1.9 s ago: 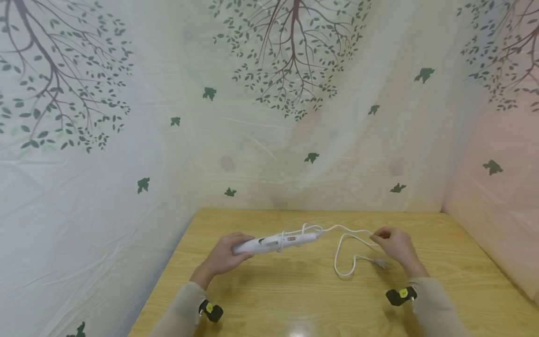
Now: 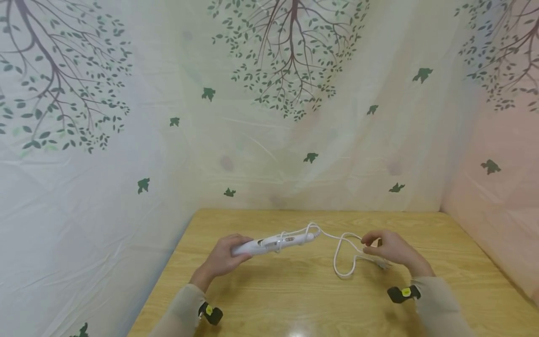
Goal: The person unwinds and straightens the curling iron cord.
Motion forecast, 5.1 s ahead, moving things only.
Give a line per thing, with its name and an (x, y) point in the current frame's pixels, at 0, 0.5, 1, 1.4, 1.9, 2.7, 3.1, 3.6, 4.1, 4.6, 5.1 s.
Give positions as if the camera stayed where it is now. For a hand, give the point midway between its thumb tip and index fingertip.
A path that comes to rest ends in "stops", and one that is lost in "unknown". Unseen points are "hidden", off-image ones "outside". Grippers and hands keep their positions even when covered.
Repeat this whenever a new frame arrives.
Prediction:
white power cord: (345, 243) (345, 244) (340, 244) (338, 244) (338, 244) (340, 245) (340, 242) (339, 241) (336, 248) (333, 258) (333, 258)
right hand: (363, 246) (348, 228) (331, 230) (326, 232) (325, 233) (329, 234) (334, 229) (337, 232) (337, 247) (335, 262) (335, 263)

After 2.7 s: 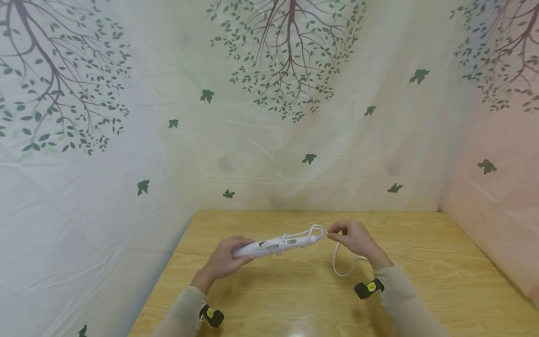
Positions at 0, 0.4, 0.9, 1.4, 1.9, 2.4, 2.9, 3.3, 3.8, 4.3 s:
white power cord: (339, 245) (339, 242) (338, 241) (335, 249) (332, 259) (332, 259) (336, 250) (339, 241) (341, 236) (342, 237)
right hand: (328, 235) (333, 230) (336, 233) (336, 248) (334, 262) (334, 263) (340, 249) (344, 233) (348, 221) (351, 227)

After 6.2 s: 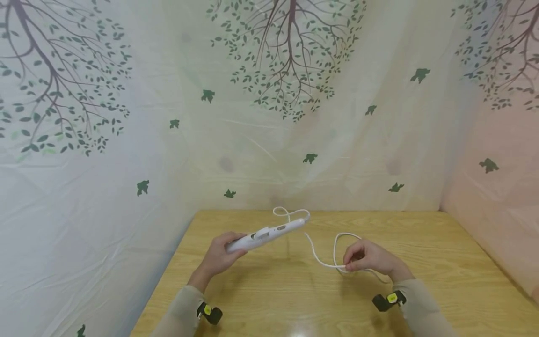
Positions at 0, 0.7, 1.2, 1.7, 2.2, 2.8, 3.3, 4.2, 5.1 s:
white curling iron: (266, 235) (265, 242) (263, 249) (250, 248) (234, 238) (225, 234) (225, 242) (233, 245) (233, 248)
white power cord: (335, 255) (339, 237) (346, 234) (354, 234) (358, 236) (361, 237) (361, 239) (357, 238) (355, 237)
left hand: (249, 244) (247, 249) (245, 254) (233, 254) (219, 249) (211, 247) (212, 253) (219, 257) (219, 260)
right hand: (347, 266) (355, 238) (369, 221) (389, 218) (408, 218) (430, 224) (424, 225) (406, 230) (406, 239)

